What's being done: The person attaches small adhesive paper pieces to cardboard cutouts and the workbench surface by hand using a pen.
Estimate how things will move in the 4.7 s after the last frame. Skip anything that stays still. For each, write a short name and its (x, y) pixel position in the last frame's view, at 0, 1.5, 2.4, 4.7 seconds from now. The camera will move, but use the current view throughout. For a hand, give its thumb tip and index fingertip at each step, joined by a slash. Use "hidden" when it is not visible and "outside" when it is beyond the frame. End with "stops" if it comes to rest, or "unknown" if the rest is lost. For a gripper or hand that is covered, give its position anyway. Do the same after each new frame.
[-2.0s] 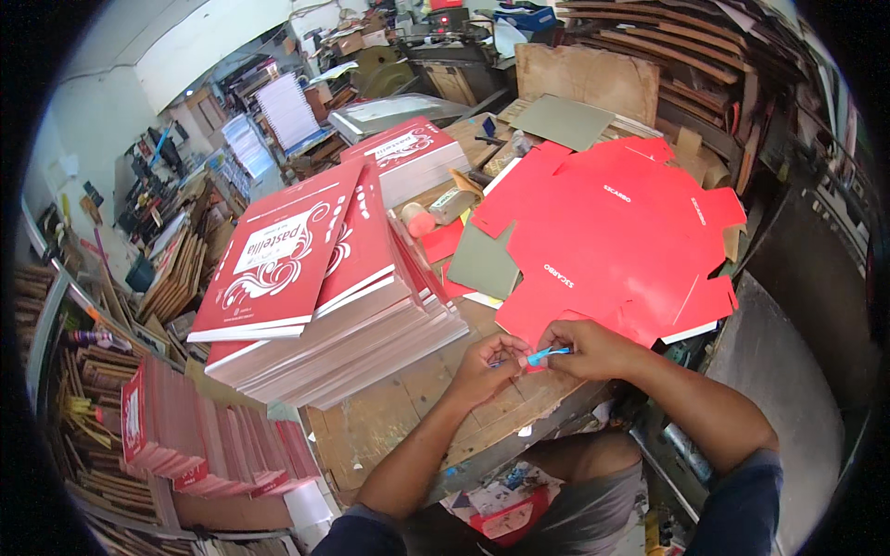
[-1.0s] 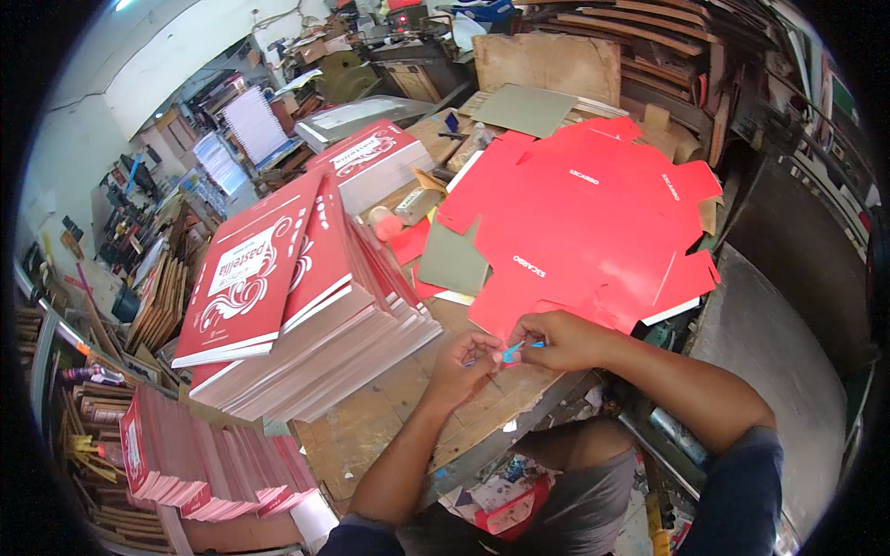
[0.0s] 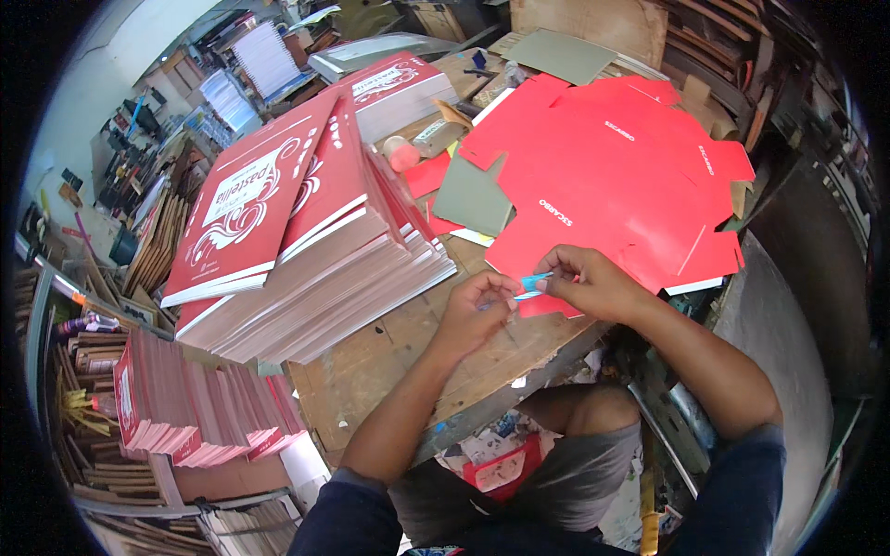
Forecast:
blue and white pen: (535, 278) (521, 299) (526, 284) (538, 258)
small blue and white adhesive paper piece: (528, 289) (540, 303) (520, 269) (493, 291)
left hand: (516, 304)/(516, 290) (529, 305)/(531, 288) (517, 275)/(508, 271) (467, 288)/(464, 284)
right hand: (542, 287)/(544, 281) (549, 294)/(552, 299) (551, 278)/(547, 274) (546, 247)/(546, 244)

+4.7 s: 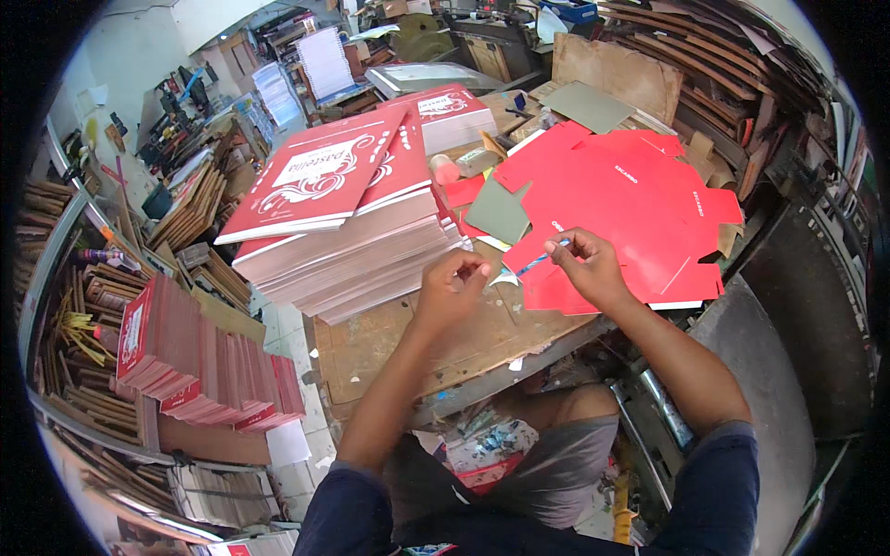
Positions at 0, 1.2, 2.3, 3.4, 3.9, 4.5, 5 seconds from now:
blue and white pen: (542, 257) (557, 281) (556, 263) (518, 283) (543, 264) (542, 287) (531, 320)
left hand: (485, 271)/(483, 269) (502, 289)/(500, 269) stops
right hand: (549, 249)/(550, 248) (546, 286)/(552, 296) (543, 272)/(536, 270) (542, 286)/(538, 282) (548, 262)/(545, 263) (536, 298)/(532, 292) (542, 321)/(549, 315)

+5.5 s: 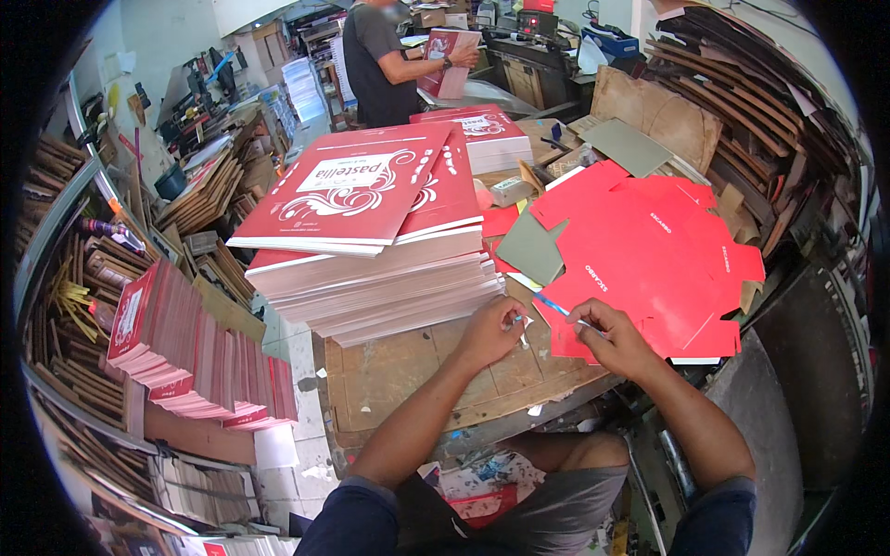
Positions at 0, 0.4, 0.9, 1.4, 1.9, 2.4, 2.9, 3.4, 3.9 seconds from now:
blue and white pen: (570, 316) (562, 348) (572, 331) (578, 322) (573, 348) (571, 351) (568, 344) (576, 354) (577, 344)
right hand: (581, 330)/(570, 313) (564, 345)/(561, 342) (567, 334)/(569, 339) (572, 328)/(568, 332) (560, 360)/(561, 360) (564, 368)/(562, 365) (564, 361)/(556, 353) (567, 373)/(562, 367) (566, 366)/(561, 358)

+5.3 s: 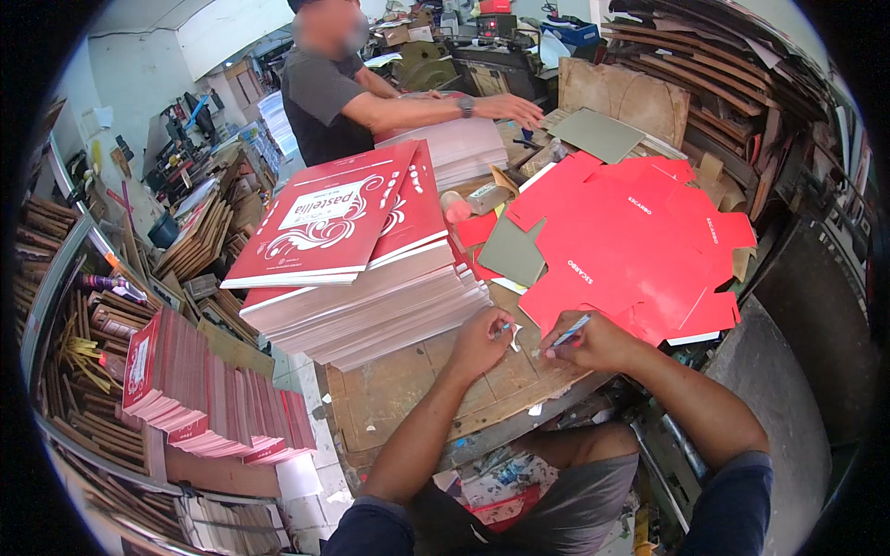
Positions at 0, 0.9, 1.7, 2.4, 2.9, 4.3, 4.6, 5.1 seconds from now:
right hand: (556, 358)/(553, 350) (560, 377)/(555, 368) (559, 360)/(554, 355) (554, 354)/(552, 348) (555, 356)/(551, 350) stops

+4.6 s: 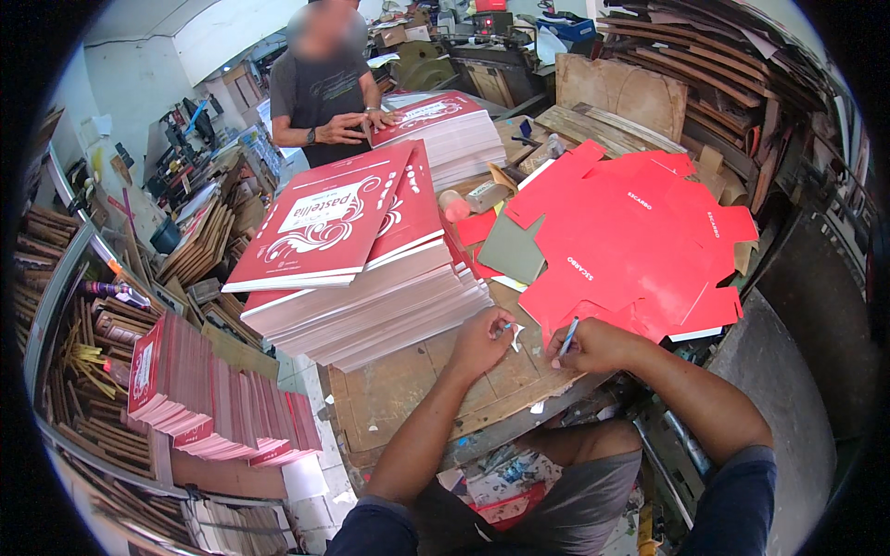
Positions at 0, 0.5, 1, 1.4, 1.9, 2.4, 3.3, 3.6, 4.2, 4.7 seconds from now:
blue and white pen: (566, 342) (566, 337) (566, 335) (568, 332) (567, 331) (567, 333) (559, 324) stops
left hand: (515, 330)/(510, 321) (515, 328)/(511, 320) (516, 328)/(510, 321) (518, 329)/(511, 321) (520, 329)/(510, 321) (520, 329)/(510, 321) (502, 322)/(494, 317) (516, 455)/(517, 445) outside (518, 555)/(506, 550)
right hand: (559, 364)/(556, 357) (558, 360)/(552, 354) (557, 359)/(551, 350) (556, 358)/(551, 348) (554, 356)/(551, 347) (556, 355)/(551, 346) (551, 347)/(547, 339) stops

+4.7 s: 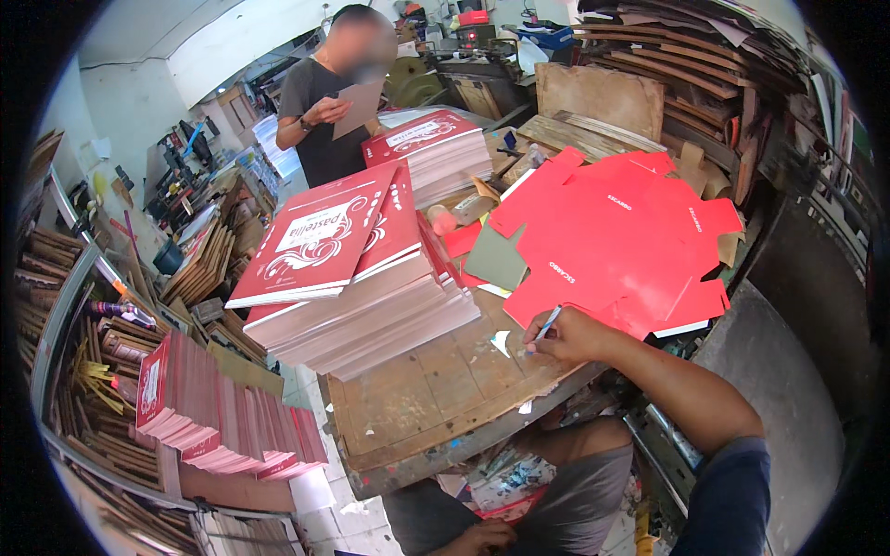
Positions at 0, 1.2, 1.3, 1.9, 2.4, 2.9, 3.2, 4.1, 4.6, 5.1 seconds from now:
left hand: (514, 552)/(503, 548) outside outside outside outside/(523, 552) (525, 328)/(522, 323) (533, 313)/(535, 316) (531, 316)/(523, 313) (530, 331)/(523, 320) (526, 324)/(517, 322)

